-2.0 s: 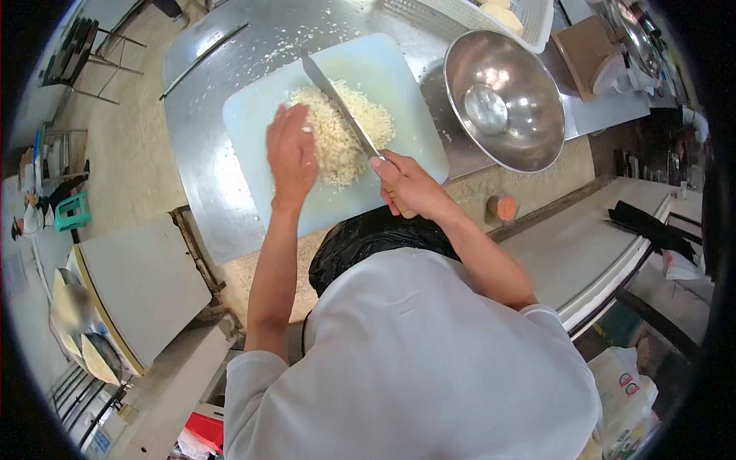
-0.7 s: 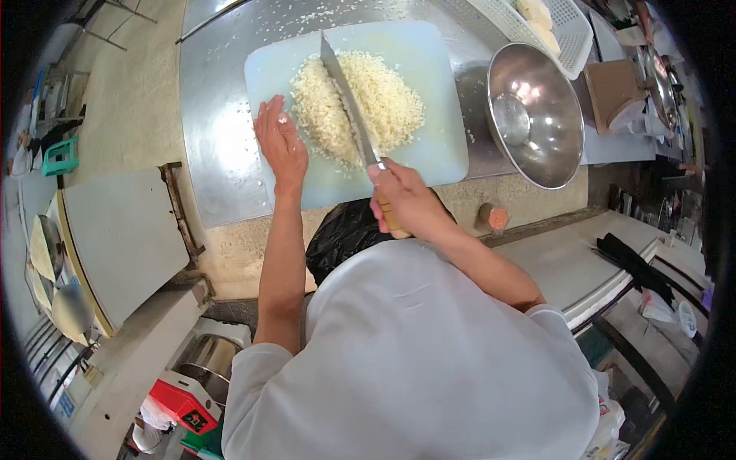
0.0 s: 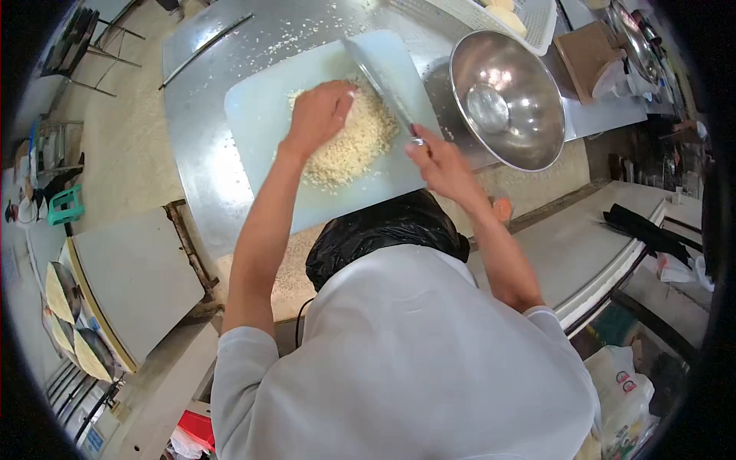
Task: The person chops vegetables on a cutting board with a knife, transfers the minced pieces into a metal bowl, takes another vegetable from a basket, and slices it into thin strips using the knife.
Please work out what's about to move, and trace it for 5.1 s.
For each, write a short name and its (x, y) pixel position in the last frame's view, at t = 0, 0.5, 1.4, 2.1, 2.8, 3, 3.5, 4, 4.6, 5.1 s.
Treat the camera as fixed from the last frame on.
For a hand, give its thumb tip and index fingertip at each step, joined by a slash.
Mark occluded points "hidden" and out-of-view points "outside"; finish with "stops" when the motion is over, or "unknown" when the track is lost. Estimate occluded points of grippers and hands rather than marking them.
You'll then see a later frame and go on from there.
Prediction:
cleaver with wooden handle: (385, 92) (329, 120) (338, 120) (341, 113) (377, 112) (394, 112) (414, 129) (349, 122) (421, 144) (432, 161)
pile of minced pale vegetable: (348, 136) (335, 134) (335, 134) (335, 134) (367, 148) (332, 145) (332, 145) (332, 145) (332, 145) (336, 136)
left hand: (347, 96)/(352, 91) (281, 149)/(265, 130) (285, 112)/(274, 96) (289, 156)/(274, 136) (354, 120)/(330, 91) (411, 125)/(394, 84) (401, 121)/(389, 79) (286, 140)/(341, 121) (308, 123)/(299, 99) (369, 173)/(364, 129)
right hand: (411, 146)/(415, 131) (358, 165)/(359, 158) (381, 175)/(371, 158) (370, 155)/(368, 149) (408, 135)/(400, 155) (427, 146)/(416, 166) (429, 175)/(420, 189) (392, 185)/(375, 175) (411, 211)/(425, 193) (440, 213)/(436, 203)

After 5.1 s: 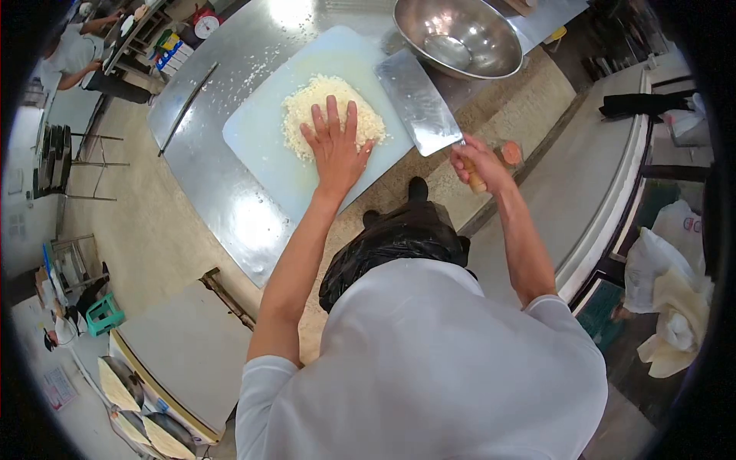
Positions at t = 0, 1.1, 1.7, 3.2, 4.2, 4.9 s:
cleaver with wooden handle: (421, 106) (467, 98) (532, 53) (459, 4) (321, 99) (364, 109)
steel mixing bowl: (458, 34) (458, 34) (458, 34) (270, 22) (250, 27) (250, 27)
pile of minced pale vegetable: (331, 117) (439, 34) (473, 32) (272, 32) (249, 45) (249, 45)
left hand: (373, 142)/(352, 104) (459, 60)/(444, 25) (466, 11)/(466, 8) (262, 65)/(271, 66) (277, 134)/(269, 123) (367, 125)/(311, 110)
right hand: (450, 145)/(443, 141) (469, 140)/(458, 135) (534, 94)/(529, 96) (490, 77)/(483, 67) (385, 132)/(374, 117) (402, 134)/(403, 142)

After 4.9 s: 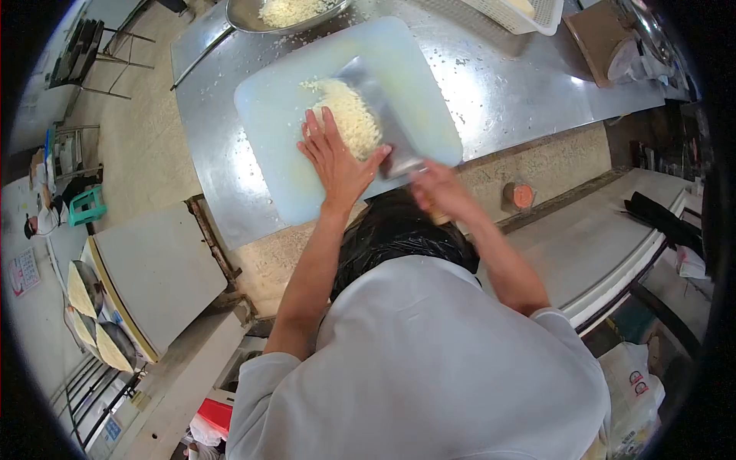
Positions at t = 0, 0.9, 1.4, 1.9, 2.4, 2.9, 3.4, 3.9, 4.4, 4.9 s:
cleaver with wooden handle: (383, 124) (342, 25) (431, 95) (320, 145) (409, 130) (330, 133) (518, 66) (577, 85) (570, 74) (578, 71)
left hand: (379, 142)/(326, 109) outside (309, 78)/(300, 62) (270, 143)/(252, 129) (352, 170)/(309, 133) (295, 49)/(262, 27) outside outside outside outside
right hand: (409, 168)/(409, 174) (352, 49)/(353, 70) (471, 163)/(470, 138) (385, 184)/(376, 164) (429, 189)/(428, 192) (351, 194)/(356, 193) (516, 137)/(504, 133) (570, 138)/(563, 138) (573, 133)/(569, 133) (581, 125)/(573, 121)

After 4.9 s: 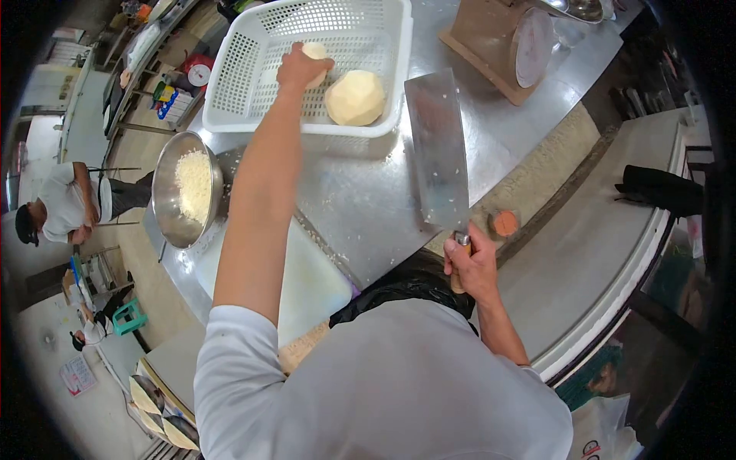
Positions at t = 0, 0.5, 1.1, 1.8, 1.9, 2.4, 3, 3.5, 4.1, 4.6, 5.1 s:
cleaver with wooden handle: (439, 154) (387, 161) (265, 273) (254, 301) (251, 308) (238, 295) (240, 308) (239, 304) (235, 307) stops
peeled round root vegetable: (312, 63) (260, 122) (240, 307) (252, 311) (253, 311) (254, 308) (253, 310) (254, 310) stops
left hand: (326, 63)/(301, 43) (217, 123)/(262, 89) (247, 316)/(232, 297) (239, 309)/(236, 301) (242, 308)/(238, 299) (244, 308)/(241, 297) (242, 307)/(239, 301) stops
right hand: (446, 240)/(441, 232) (414, 247)/(410, 237) (309, 306)/(312, 294) (286, 328)/(300, 318) (283, 336)/(295, 322) (264, 316)/(281, 312) (265, 336)/(284, 327) (267, 329)/(281, 320) (261, 332)/(277, 322) (267, 339)/(280, 328) (264, 336)/(276, 322)

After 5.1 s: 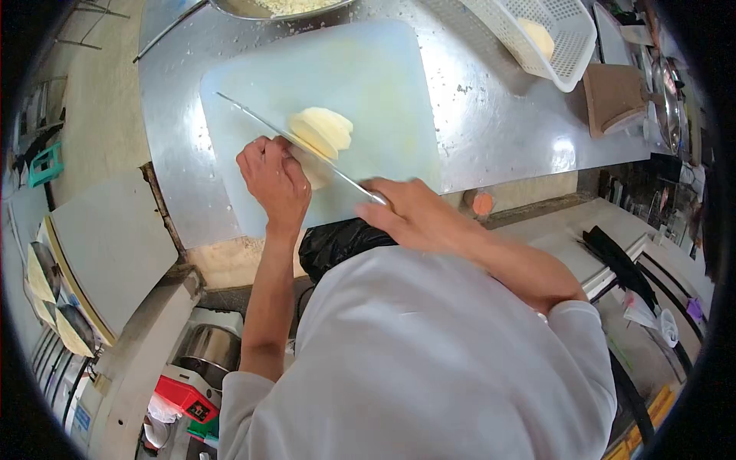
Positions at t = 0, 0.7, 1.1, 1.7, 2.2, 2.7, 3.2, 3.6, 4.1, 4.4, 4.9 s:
cleaver with wooden handle: (304, 146) (296, 144) (297, 147) (294, 153) (295, 158) (290, 157) (284, 151) (288, 153) (290, 157) (301, 169) (284, 160)
left hand: (284, 157)/(288, 142) (283, 161)/(284, 145) (281, 163)/(284, 147) (279, 165)/(282, 149) (278, 165)/(282, 152) (272, 169)/(278, 153) (273, 169)/(277, 151) (273, 165)/(274, 155) stops
right hand: (361, 203)/(362, 190) (341, 194)/(349, 184) (346, 201)/(359, 197) (348, 209)/(351, 195) (359, 224)/(374, 226) (348, 218)/(355, 206) (332, 199)/(338, 187) (336, 203)/(342, 191) (340, 209)/(351, 203) (361, 232)/(368, 223) (334, 214)/(349, 211)

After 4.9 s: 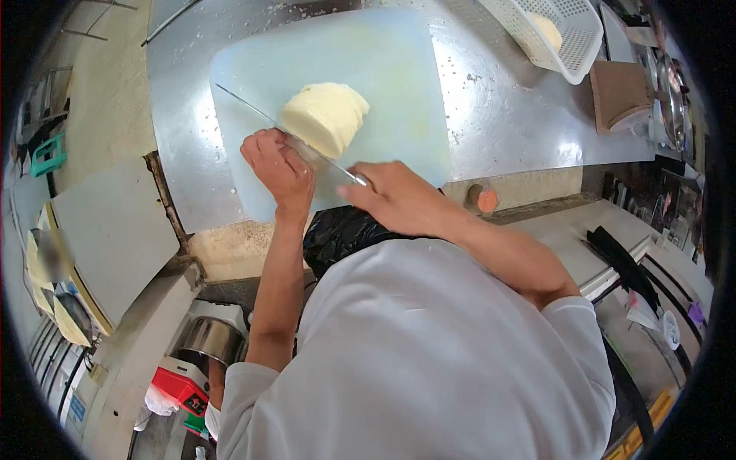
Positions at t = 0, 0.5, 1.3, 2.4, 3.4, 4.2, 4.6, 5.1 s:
cleaver with wooden handle: (294, 136) (284, 132) (408, 77) (421, 74) (442, 86) (444, 79) (451, 76) (455, 77)
peeled round root vegetable: (321, 124) (319, 125) (334, 112) (330, 117) (371, 88) (356, 108) (370, 93) (349, 91)
rounded vegetable end piece: hidden (290, 156) (244, 132) stops
left hand: (282, 149)/(285, 137) (284, 145)/(278, 133) (318, 133)/(290, 99) (372, 114)/(356, 73) (398, 92)/(367, 53) (387, 111)/(386, 68) (402, 96)/(393, 71) (366, 89)/(347, 72)
right hand: (344, 190)/(359, 191) (331, 176)/(345, 177) (436, 141)/(436, 139) (443, 135)/(442, 142) (466, 146)/(460, 155) (467, 134)/(462, 148) stops

